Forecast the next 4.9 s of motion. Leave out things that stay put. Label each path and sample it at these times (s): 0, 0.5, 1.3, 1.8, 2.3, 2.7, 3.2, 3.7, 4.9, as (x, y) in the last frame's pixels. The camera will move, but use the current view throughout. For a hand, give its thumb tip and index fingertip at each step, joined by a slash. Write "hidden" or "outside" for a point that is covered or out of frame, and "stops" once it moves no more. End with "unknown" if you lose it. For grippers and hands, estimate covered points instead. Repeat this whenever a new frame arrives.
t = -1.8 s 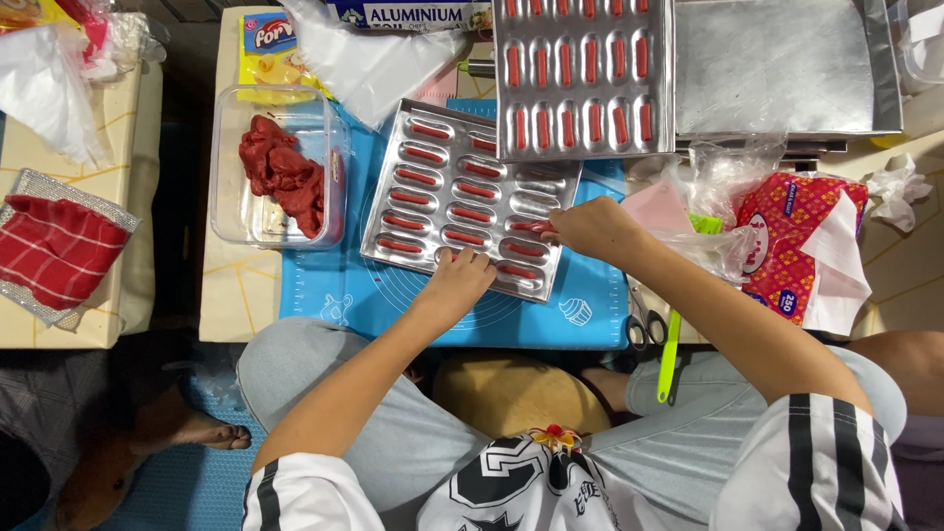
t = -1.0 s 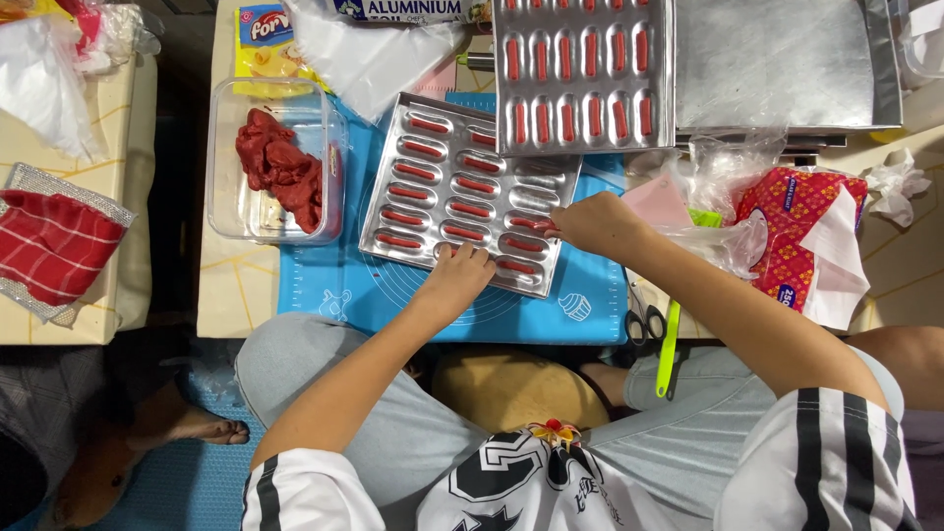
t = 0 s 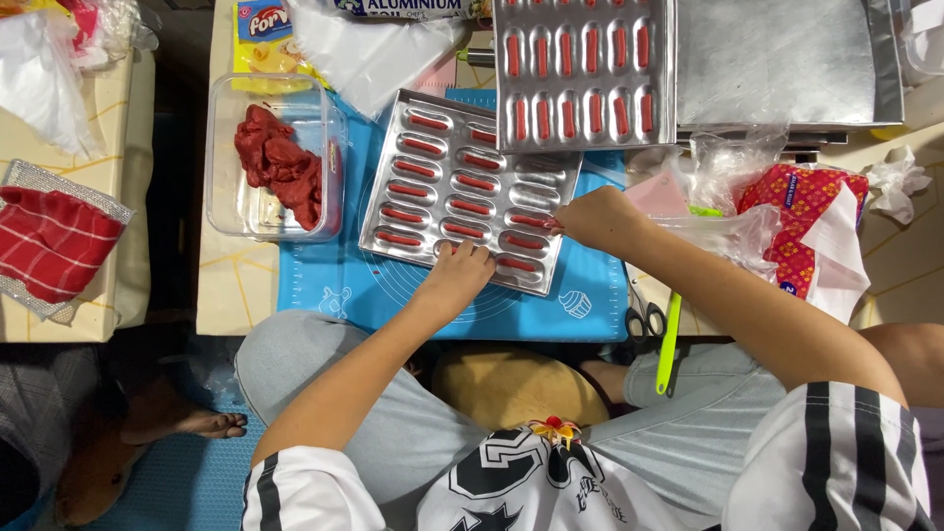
clear piping bag with red dough: (679, 230) (679, 226) (658, 256) (671, 221) (668, 218) stops
right hand: (573, 214)/(582, 226) (572, 217)/(588, 234) (583, 201)/(577, 185) (535, 212)/(556, 191) (527, 208)/(553, 191) (527, 207)/(552, 193) (538, 207)/(554, 191) (545, 206)/(558, 198) (560, 203)/(576, 211)

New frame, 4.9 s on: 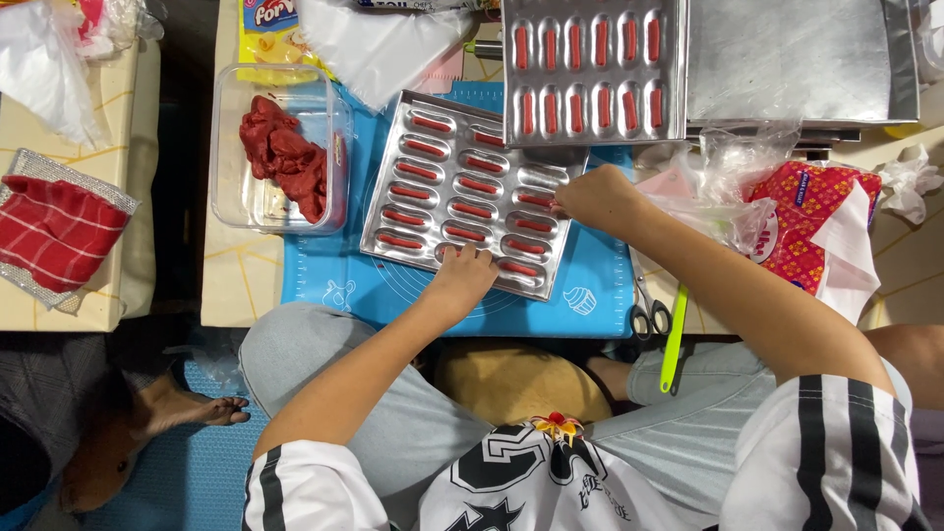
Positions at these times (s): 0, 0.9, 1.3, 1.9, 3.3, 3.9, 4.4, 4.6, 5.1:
metal cookie mould tray with red dough strips: (475, 196) (475, 198) (474, 202) (472, 219) stops
clear piping bag with red dough: (679, 211) (678, 215) (681, 251) (657, 272) (643, 254) (639, 266) (640, 262) (642, 264) (671, 229)
left hand: (462, 283)/(485, 271) (465, 280)/(487, 271) (465, 288)/(484, 277) (451, 318)/(477, 301) stops
right hand: (568, 199)/(584, 208) (564, 204)/(588, 215) (570, 190)/(586, 195) (558, 201)/(569, 185) (546, 200)/(546, 192) (559, 195)/(560, 200) (573, 195)/(579, 194) (555, 195)/(570, 190) (534, 207)/(558, 193)

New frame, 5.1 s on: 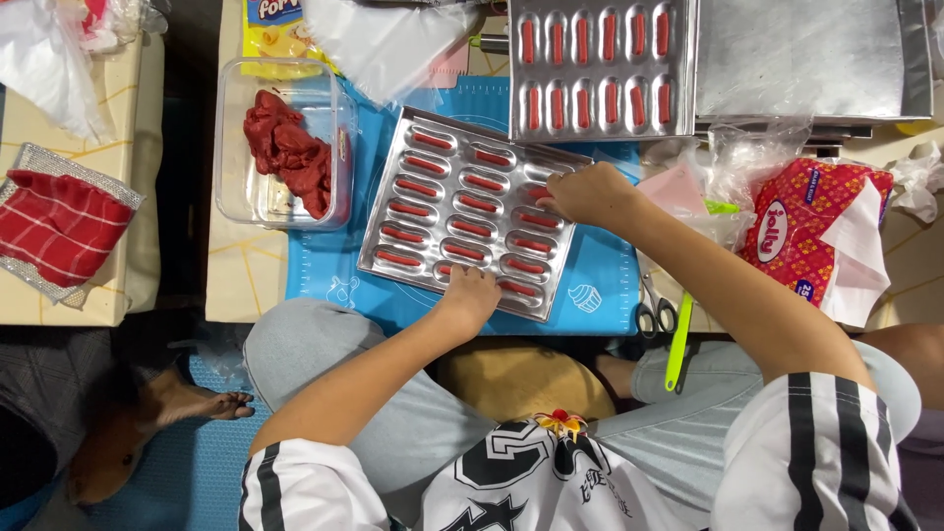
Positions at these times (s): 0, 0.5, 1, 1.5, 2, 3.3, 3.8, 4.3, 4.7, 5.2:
clear piping bag with red dough: (679, 224) (669, 258) (681, 228) (678, 220) (678, 217) (681, 210) stops
right hand: (540, 202)/(565, 187) (568, 190)/(566, 180) (545, 196)/(569, 185) (545, 197)/(563, 183) (553, 196)/(564, 181) (574, 194)/(580, 198) (574, 198)/(590, 205) (574, 200)/(592, 201) (583, 186)/(559, 176) (586, 185)/(587, 186)

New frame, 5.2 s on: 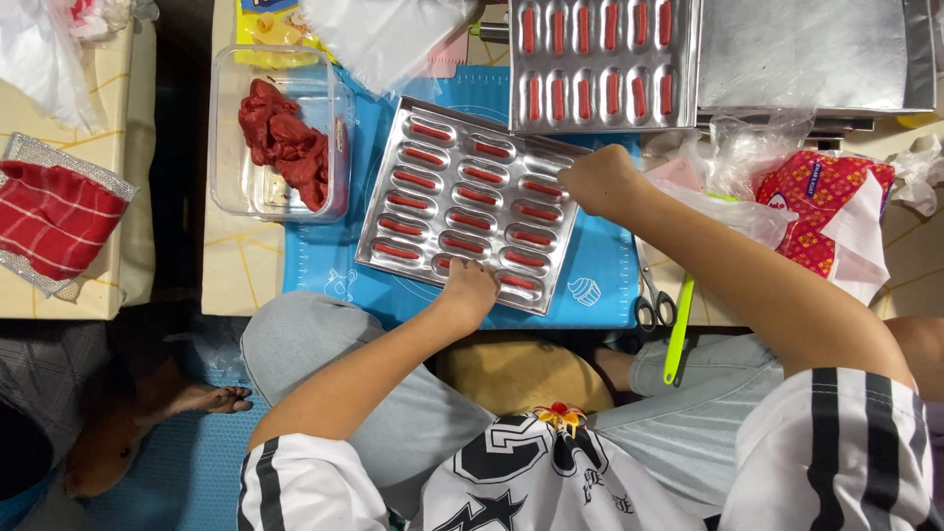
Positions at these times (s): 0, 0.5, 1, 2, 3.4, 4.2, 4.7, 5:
metal cookie mould tray with red dough strips: (474, 205) (470, 225) stops
clear piping bag with red dough: (681, 199) (667, 237) (656, 247) (650, 244) (647, 247) (649, 249) (646, 260) (659, 255)
left hand: (457, 307)/(485, 286) (468, 317)/(485, 307) stops
right hand: (584, 182)/(585, 183) (579, 163)/(582, 167) (579, 174)/(584, 173) (578, 169)/(581, 171) (587, 164)/(575, 180) (574, 163)/(585, 168) (568, 179)/(574, 165) (563, 179)/(565, 163)

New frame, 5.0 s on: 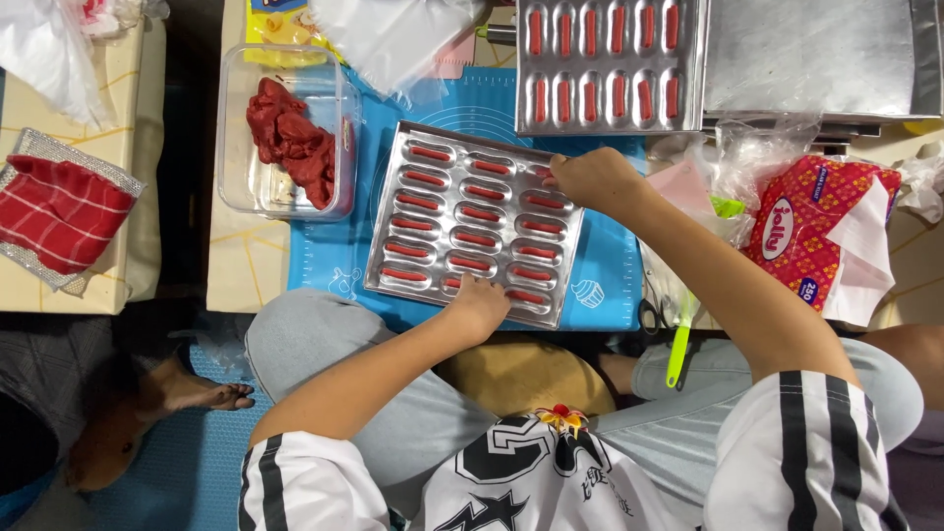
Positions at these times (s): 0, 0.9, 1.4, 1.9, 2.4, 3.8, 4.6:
metal cookie mould tray with red dough strips: (475, 224) (476, 224) (475, 224) (475, 225) (475, 223) (474, 210) (488, 208)
clear piping bag with red dough: (664, 258) (683, 214) (686, 207) (689, 205) (691, 203) (716, 254) (685, 256)
left hand: (472, 317)/(492, 306) (471, 317)/(493, 306) (470, 317)/(492, 306) (469, 317)/(491, 306) (472, 314)/(492, 304) (438, 281)/(450, 274) (432, 257)/(429, 271)
right hand: (568, 181)/(571, 165) (577, 179)/(573, 173) (578, 175)/(580, 179) (588, 175)/(581, 180) (588, 176)/(590, 186) (623, 209)/(614, 173) (642, 184)/(647, 171)

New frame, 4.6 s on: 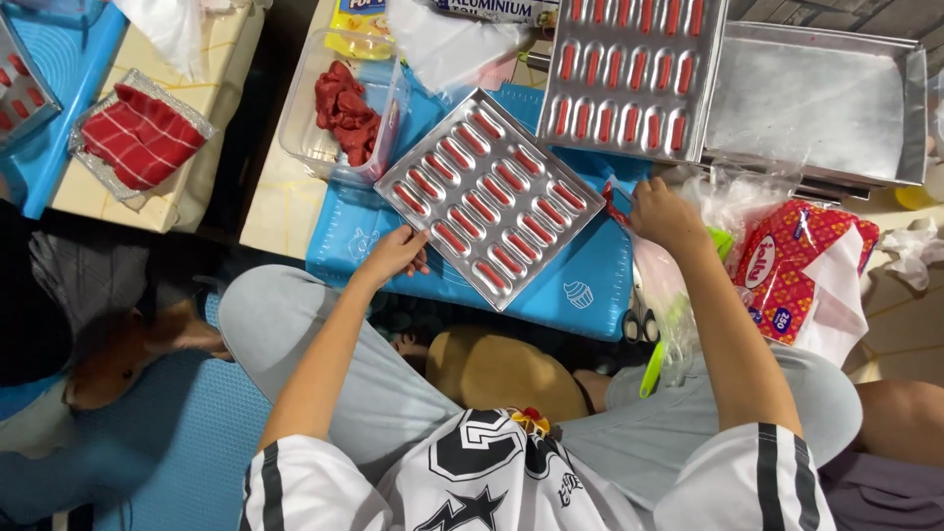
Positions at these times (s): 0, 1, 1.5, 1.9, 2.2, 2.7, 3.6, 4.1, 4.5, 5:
metal cookie mould tray with red dough strips: (490, 199) (487, 211) (453, 167) (529, 89) (544, 109) (543, 113) (544, 143) (546, 185) (547, 190) (540, 186)
clear piping bag with red dough: (661, 273) (688, 282) stops
blue silicone spatula with clear handle: hidden (633, 205) (684, 166) (679, 162) (674, 160) (666, 169) (675, 193) (666, 177) (661, 185) (627, 188)
left hand: (430, 233)/(424, 248) (441, 238)/(442, 233) (395, 250)/(403, 250) (457, 185)/(474, 182) (458, 198)/(461, 207) (457, 205)/(479, 204) (459, 192)/(479, 187) stops
right hand: (638, 207)/(645, 195) (658, 226)/(646, 204) (789, 198)/(743, 184) (685, 231)/(692, 192) (671, 213)/(681, 178) (661, 219)/(673, 182) (678, 239)/(695, 198) (669, 219)/(684, 183) (674, 219)/(683, 189) (647, 216)/(657, 190)

